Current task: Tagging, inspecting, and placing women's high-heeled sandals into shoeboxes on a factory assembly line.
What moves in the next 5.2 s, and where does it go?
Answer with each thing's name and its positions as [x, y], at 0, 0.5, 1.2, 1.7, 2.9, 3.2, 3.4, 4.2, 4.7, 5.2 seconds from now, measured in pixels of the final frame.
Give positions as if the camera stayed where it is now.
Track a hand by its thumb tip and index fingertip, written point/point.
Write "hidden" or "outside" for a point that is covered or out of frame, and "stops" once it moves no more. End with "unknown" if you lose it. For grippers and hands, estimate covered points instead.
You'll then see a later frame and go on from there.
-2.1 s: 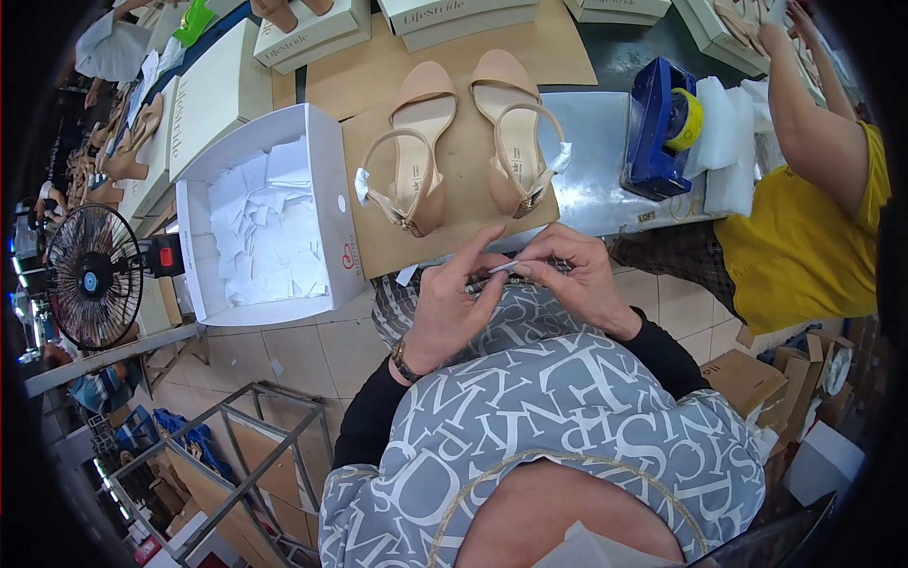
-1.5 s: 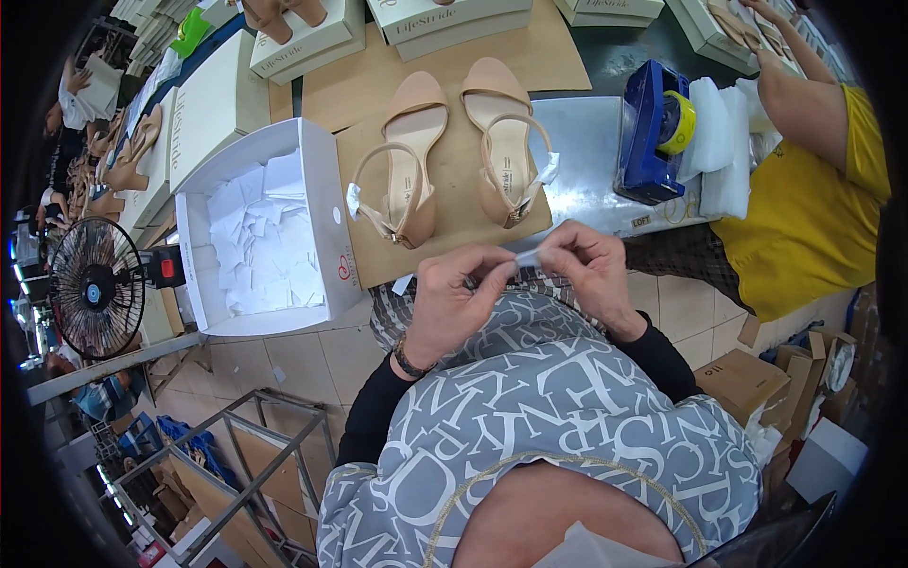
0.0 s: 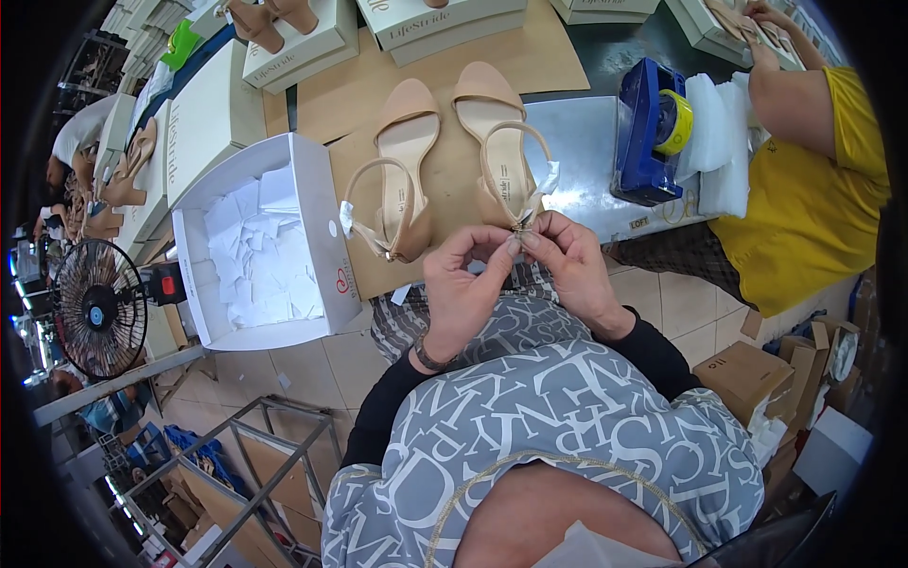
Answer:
small white paper slip: [514, 240] [534, 248] [542, 236] [543, 238] [533, 246] stops
piece of clear tape: hidden hidden hidden hidden hidden hidden hidden [639, 213] [551, 250] [542, 233]
left hand: [510, 246]/[508, 238] [518, 243]/[524, 238] [528, 238]/[534, 237] [534, 238]/[539, 239] [525, 248]/[530, 244] [524, 251]/[529, 243] unknown
right hand: [526, 239]/[520, 236] [541, 238]/[536, 243] [547, 247]/[548, 238] [559, 273]/[551, 244] [673, 189]/[670, 184] [677, 178]/[662, 181] [682, 178]/[666, 179] [655, 205]/[648, 210] [589, 254]/[553, 221] [569, 246]/[529, 176]

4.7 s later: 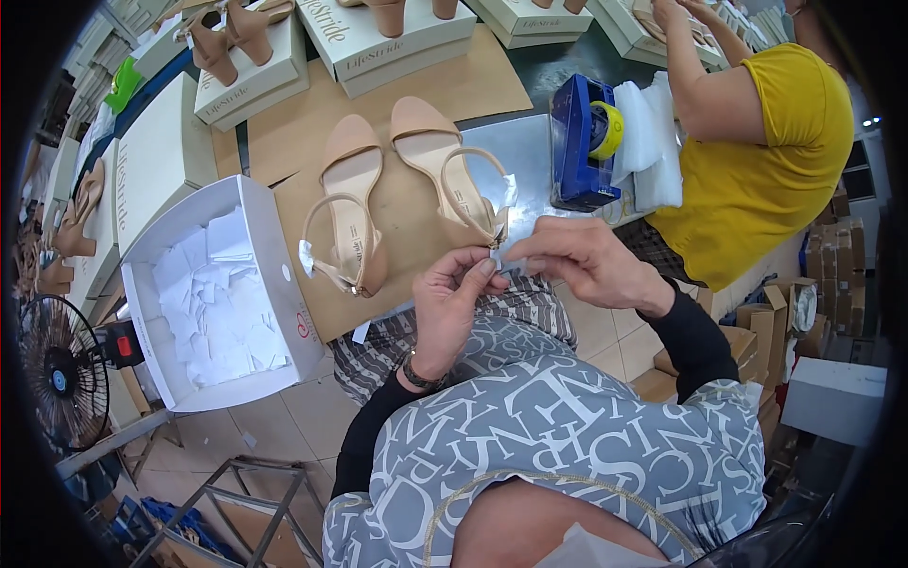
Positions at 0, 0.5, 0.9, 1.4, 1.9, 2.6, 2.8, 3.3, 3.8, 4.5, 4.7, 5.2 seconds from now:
piece of clear tape: [511, 264] [500, 250] [503, 241] [500, 249] hidden hidden hidden hidden hidden hidden hidden hidden
right hand: [546, 263]/[510, 236] [526, 259]/[483, 197] [523, 266]/[491, 213] [524, 264]/[495, 214] [529, 265]/[495, 215] [503, 255]/[500, 257] [500, 254]/[498, 259] [495, 256]/[491, 261] [494, 258]/[494, 259] [519, 346]/[499, 259] [537, 322]/[495, 259] [501, 296]/[480, 271]

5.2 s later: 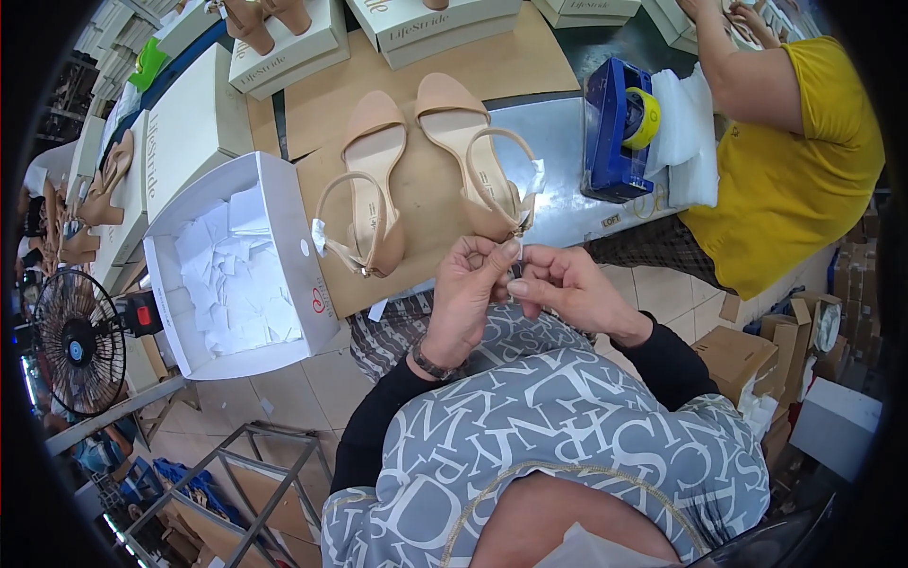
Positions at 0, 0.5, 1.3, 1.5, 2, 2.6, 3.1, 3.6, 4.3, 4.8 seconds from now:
beige high-heeled sandal (right foot): [471, 153] [469, 151] [468, 152] [467, 152] [468, 154] [452, 158] [468, 149] [467, 133] stops
small white paper slip: hidden hidden hidden hidden hidden hidden hidden hidden [268, 295] [419, 328]
left hand: [505, 247]/[495, 250] [505, 245]/[513, 242] [502, 263]/[501, 250] [501, 258]/[499, 248] [503, 251]/[504, 248] [513, 247]/[515, 245] [458, 308]/[443, 302] [264, 294]/[255, 300] [274, 315]/[272, 311] [407, 340]/[406, 325]
right hand: [519, 286]/[500, 258] [518, 261]/[509, 271] [517, 260]/[511, 273] [516, 261]/[511, 274] [517, 267]/[518, 277] [525, 262]/[526, 240] [503, 225]/[517, 173] [518, 212]/[533, 158] [523, 295]/[520, 259] [436, 350]/[420, 315]

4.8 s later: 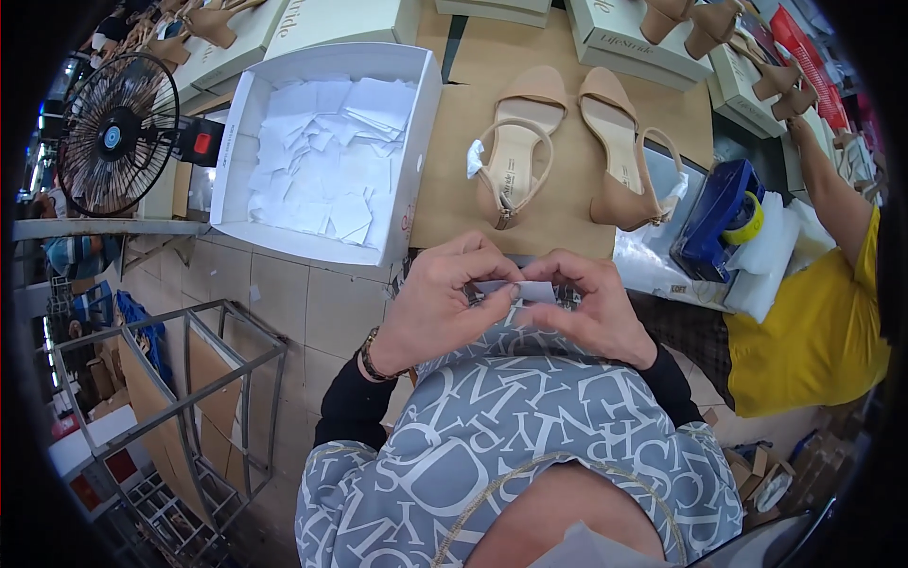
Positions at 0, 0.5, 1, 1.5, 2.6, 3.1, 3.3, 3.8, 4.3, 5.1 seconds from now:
small white paper slip: [522, 291] [535, 285] [529, 287] [522, 279] [516, 280] [522, 290] [519, 286] [517, 290] [518, 271] [539, 238]
left hand: [507, 297]/[516, 282] [508, 283]/[522, 273] [510, 293]/[517, 269] [507, 290]/[508, 256] [501, 285]/[501, 283] [503, 277]/[500, 258] [502, 282]/[496, 250] [514, 298]/[513, 259] [510, 282]/[512, 273] [503, 239]/[491, 228]
right hand: [527, 319]/[525, 280] [558, 281]/[546, 278] [558, 276]/[551, 273] [552, 280]/[550, 278] [524, 296]/[520, 276] [533, 288]/[518, 277] [536, 283]/[519, 271] [527, 281]/[522, 275] [534, 271]/[529, 268] [553, 240]/[554, 239]

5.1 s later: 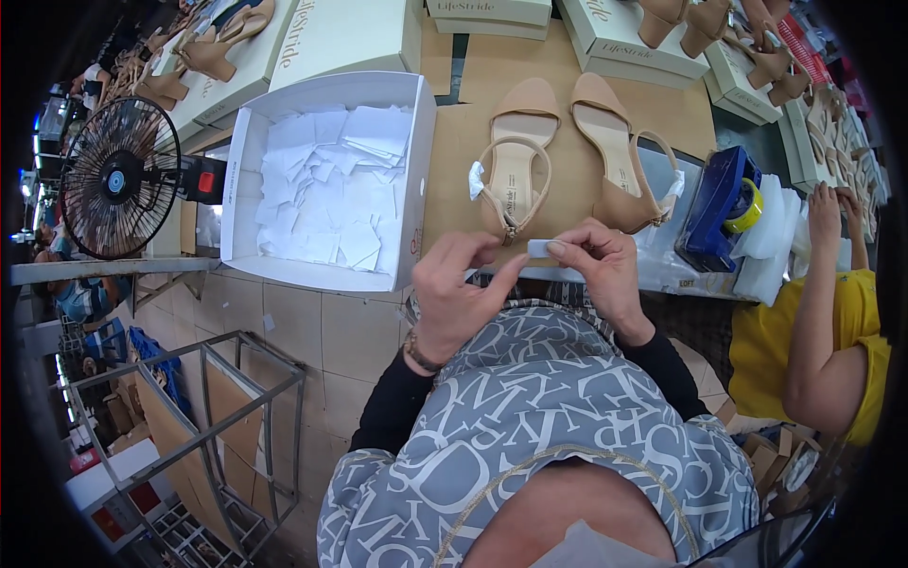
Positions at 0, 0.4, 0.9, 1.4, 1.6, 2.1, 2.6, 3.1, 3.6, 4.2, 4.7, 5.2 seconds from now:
beige high-heeled sandal (left foot): [516, 158] [518, 155] [517, 155] [523, 153] [527, 151] [528, 155] [543, 148] [539, 151] [544, 147] [543, 150] [538, 152] [531, 150]
small white paper slip: [541, 248] [508, 245] [502, 241] [525, 244] [545, 246] [538, 258] [547, 247] [536, 250] [537, 247] [536, 252] [529, 249] [538, 243]
left hand: [506, 254]/[493, 244] [511, 255]/[501, 252] [501, 245]/[502, 238] [520, 250]/[518, 239] [529, 248]/[536, 236] [527, 251]/[540, 246] [537, 246]/[537, 245] [522, 247]/[523, 249] [530, 243]/[530, 242] [522, 239]/[526, 247] [525, 249]/[525, 247] [533, 252]/[531, 243]
right hand: [554, 250]/[556, 248] [521, 247]/[518, 246] [522, 247]/[518, 246] [535, 245]/[532, 245] [561, 240]/[559, 244] [555, 249]/[552, 256] [557, 247]/[553, 248] [539, 256]/[535, 253] [547, 276]/[546, 250] [553, 264]/[546, 250] [538, 255]/[534, 260] [546, 255]/[546, 261]

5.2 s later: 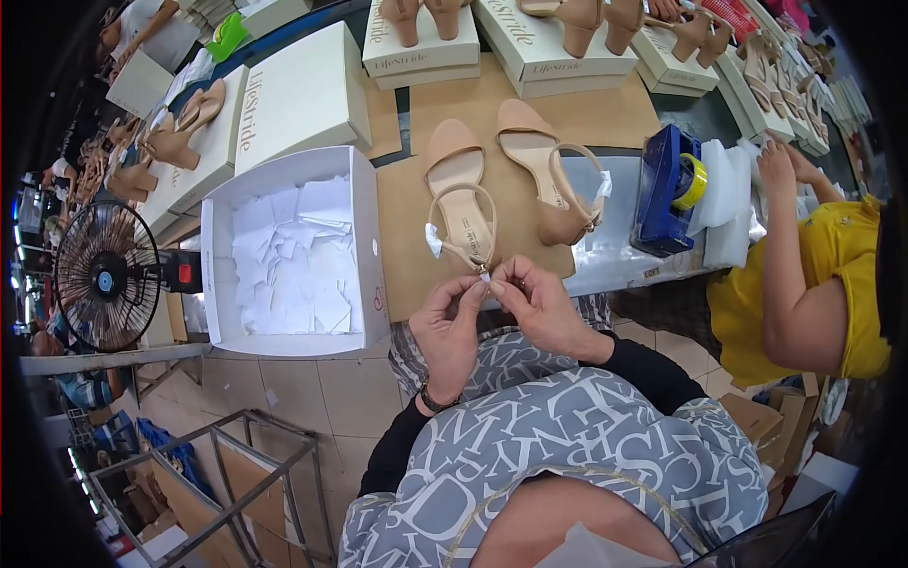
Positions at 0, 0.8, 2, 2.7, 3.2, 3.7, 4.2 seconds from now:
piece of clear tape: hidden hidden hidden [644, 278] [486, 290] [493, 274] hidden
left hand: [481, 288]/[478, 280] [473, 287]/[475, 285] [468, 287]/[472, 283] [472, 286]/[476, 280] [484, 286]/[491, 276] stops
right hand: [495, 287]/[497, 293] [683, 236]/[689, 234] [682, 246]/[670, 249] [653, 281]/[651, 288] [518, 297]/[468, 251] [523, 283]/[483, 233] [514, 281]/[500, 229]

